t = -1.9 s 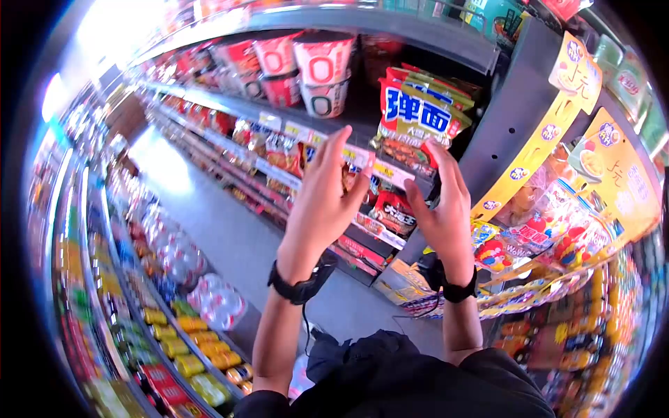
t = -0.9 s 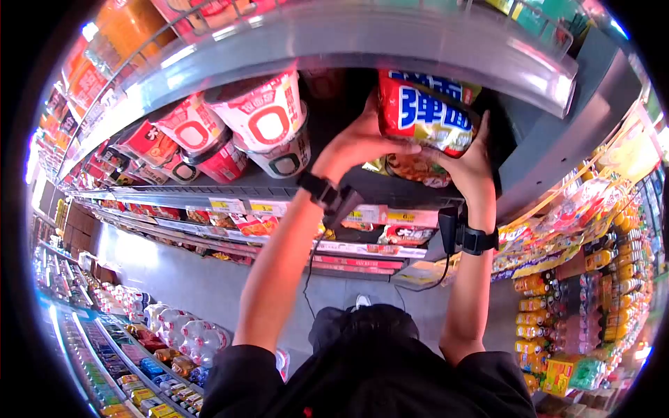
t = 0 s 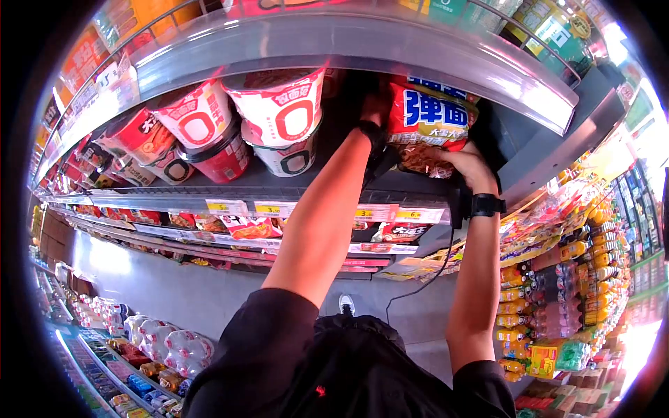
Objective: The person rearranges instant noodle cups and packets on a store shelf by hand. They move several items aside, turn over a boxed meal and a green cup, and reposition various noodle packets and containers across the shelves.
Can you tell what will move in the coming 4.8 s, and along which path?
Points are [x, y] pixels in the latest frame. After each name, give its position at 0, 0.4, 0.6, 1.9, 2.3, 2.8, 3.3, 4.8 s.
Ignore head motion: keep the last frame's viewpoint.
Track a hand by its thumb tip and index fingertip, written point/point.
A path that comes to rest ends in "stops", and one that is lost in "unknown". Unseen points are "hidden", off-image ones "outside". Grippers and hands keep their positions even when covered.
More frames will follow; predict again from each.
stack of red-green noodle packets with blue lettering: [431, 120] [430, 124] [422, 130] [427, 102] [418, 103] stops
pink and white noodle cup: [278, 107] [278, 107] [278, 107] [278, 107] [278, 107] [266, 102] [271, 97] [315, 88]
left hand: [389, 82]/[388, 95] [387, 69]/[385, 83] [383, 66]/[381, 79] [388, 72]/[387, 77] [407, 152]/[412, 140] [279, 154]/[238, 115] [286, 170]/[240, 140] [228, 168]/[193, 136]
right hand: [429, 151]/[436, 135] [428, 152]/[438, 130] [423, 154]/[444, 123] [427, 116]/[447, 93] [404, 165]/[407, 138] [272, 132]/[303, 66] [270, 124]/[305, 76] [174, 124]/[192, 83]

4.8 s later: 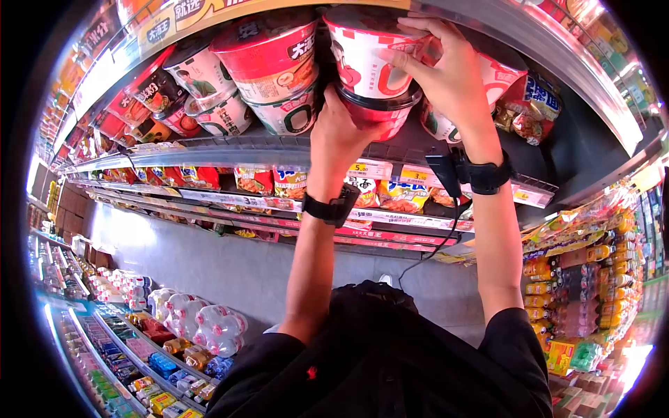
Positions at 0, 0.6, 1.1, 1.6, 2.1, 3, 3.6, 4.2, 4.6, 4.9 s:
pink and white noodle cup: [374, 54] [381, 56] [386, 54] [390, 55] [366, 60] stops
red noodle cup with black lid: [378, 113] [376, 109] [378, 111] [378, 112] [363, 110] stops
white and green noodle bowl: [284, 111] [284, 111] [284, 111] [284, 111] [284, 111] [293, 109] [304, 106] [296, 105] [296, 105] [299, 100]
left hand: [390, 125]/[340, 81] [395, 111]/[338, 81] [383, 119]/[347, 70] [391, 119]/[342, 63] [272, 129]/[244, 115] [293, 116]/[253, 87] [306, 113]/[270, 83] [301, 111]/[265, 79] [302, 110]/[261, 81] [313, 109]/[262, 91]
right hand: [382, 55]/[403, 22] [394, 54]/[413, 24] [398, 63]/[437, 17] [374, 76]/[441, 23] [360, 94]/[375, 56] [243, 62]/[260, 6] [288, 45]/[279, 23] [270, 48]/[273, 27] [269, 50]/[271, 26] [267, 49]/[277, 24]

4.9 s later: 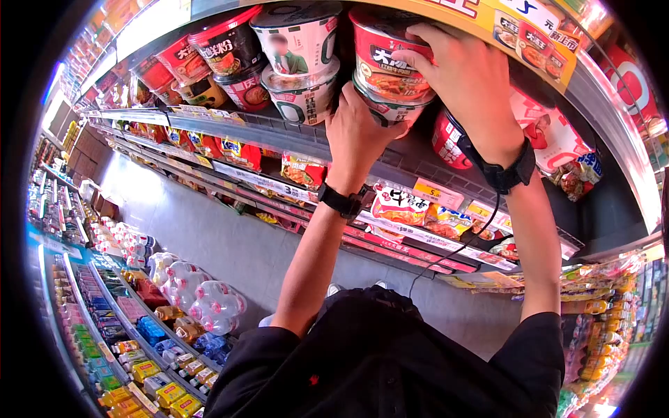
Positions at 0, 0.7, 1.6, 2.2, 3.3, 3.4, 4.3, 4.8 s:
red Da Tang Wang noodle cup: [393, 59] [393, 61] [435, 74] stops
white and green noodle bowl: [393, 110] [392, 116] [351, 106] [351, 106] [351, 106] [351, 106] hidden hidden
white and green noodle cup with portrait: [298, 44] [298, 44] [281, 50] [289, 51] [284, 47] [285, 46] [289, 48] [291, 50]
white and green noodle bowl: [302, 98] [302, 98] [299, 97] [294, 100] [295, 98] [296, 98] [270, 93] [270, 93]
black noodle cup with red lid: [228, 46] [228, 46] [228, 46] [228, 46] [228, 46] [228, 46] [241, 46] [256, 48]
left hand: [408, 124]/[358, 89] [393, 130]/[355, 89] [295, 111]/[270, 86] [293, 111]/[270, 82] [298, 111]/[270, 85] [301, 111]/[272, 86] [219, 100]/[212, 81] [192, 109]/[190, 90]
right hand: [402, 54]/[415, 31] [412, 57]/[413, 31] [268, 33]/[266, 22] [277, 51]/[275, 23] [261, 44]/[263, 26] [260, 42]/[263, 28] [195, 51]/[197, 31] [190, 54]/[184, 34]

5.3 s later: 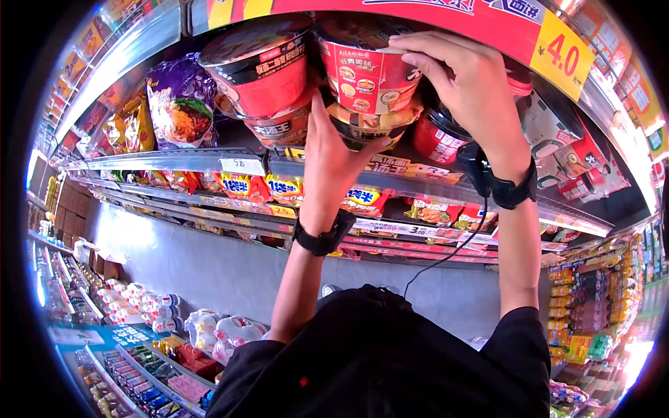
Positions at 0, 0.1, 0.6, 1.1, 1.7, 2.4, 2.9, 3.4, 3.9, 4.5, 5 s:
red Da Tang Wang noodle cup: [370, 71] [368, 69] [364, 73] [355, 78] [246, 81] stops
yellow and black noodle bowl: [374, 125] [373, 124] [370, 129] [366, 132] [353, 125] [353, 125] [353, 125] [353, 125] [353, 125] hidden hidden
purple noodle packet: [183, 104] [183, 104] [183, 104] [183, 104] [183, 104] [183, 104] [183, 104] [183, 104] [183, 104] [172, 96] [183, 100]
left hand: [385, 139]/[318, 90] [386, 138]/[316, 87] [389, 140]/[318, 87] [383, 142]/[319, 88] [264, 154]/[227, 129] [276, 136]/[228, 96] [276, 138]/[229, 97] [275, 138]/[227, 96] [189, 145]/[173, 130] [163, 131]/[148, 118] [181, 134]/[165, 126]
right hand: [411, 56]/[402, 43] [405, 55]/[400, 42] [382, 76]/[390, 39] [358, 73]/[372, 41] [273, 78]/[268, 34] [250, 57]/[231, 52] [250, 62]/[227, 55] [244, 59]/[227, 53] [214, 162]/[201, 145] [189, 139]/[209, 102] [212, 135]/[221, 104]

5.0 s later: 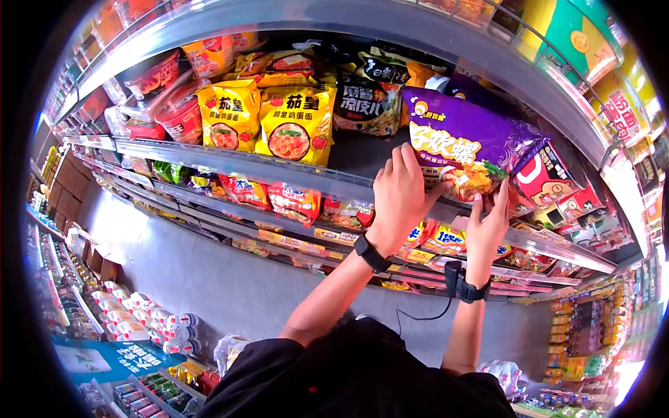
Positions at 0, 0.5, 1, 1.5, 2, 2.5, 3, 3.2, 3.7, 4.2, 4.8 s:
yellow cheese chicken noodle packet: [277, 68] [277, 68] [277, 68] [274, 65] [272, 60] [282, 46] [273, 100] [237, 117] [259, 139] [320, 164] [349, 142]
left hand: [451, 182]/[411, 155] [407, 188]/[391, 158] [242, 136]/[236, 121] [228, 136]/[219, 117] [218, 143]/[216, 132] [215, 142]/[214, 131] [215, 138]/[207, 107] [214, 136]/[231, 111] [230, 136]/[251, 143] [277, 246]/[288, 172] [309, 160]/[299, 113]
right hand: [479, 196]/[507, 176] [457, 220]/[473, 198] [344, 178]/[347, 157] [292, 67]/[318, 55] [286, 66]/[320, 40] [311, 44]/[331, 31] [305, 124]/[338, 94] [267, 156]/[314, 126] [301, 169]/[328, 151] [334, 193]/[336, 176] [379, 182]/[419, 183]

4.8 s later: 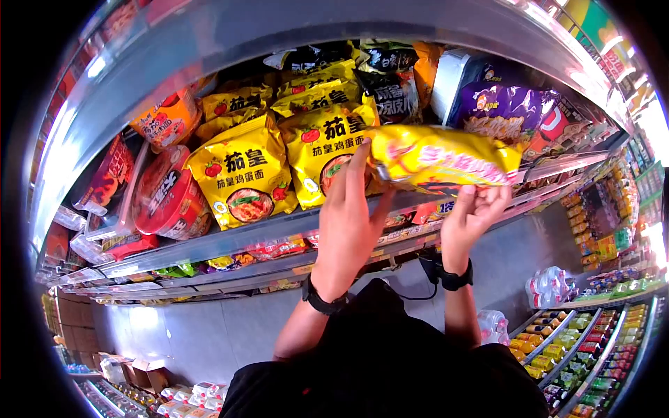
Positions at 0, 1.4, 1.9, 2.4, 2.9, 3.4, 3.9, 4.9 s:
yellow cheese chicken noodle packet: [441, 159] [419, 129] [415, 136] [391, 171] [346, 152] stops
orange-yellow tomato noodle cup: [167, 118] [167, 118] [167, 118] [167, 118] [167, 118] [172, 118] [156, 129] [144, 132]
purple noodle bowl with flame pattern: [104, 176] [104, 176] [104, 176] [104, 176] [104, 176] [104, 176] [111, 176] [98, 198]
left hand: [388, 191]/[360, 142] [399, 184]/[402, 151] [397, 209]/[394, 178] [234, 271]/[213, 254] [76, 220]/[64, 214] [103, 171]/[94, 150] [102, 188]/[89, 161] [86, 231]/[74, 204]
right hand: [466, 184]/[497, 171] [406, 180]/[421, 158] [405, 188]/[406, 169] [368, 211]/[365, 190] [134, 152]/[136, 111] [152, 124]/[151, 80] [133, 145]/[160, 104] [125, 120]/[140, 93]

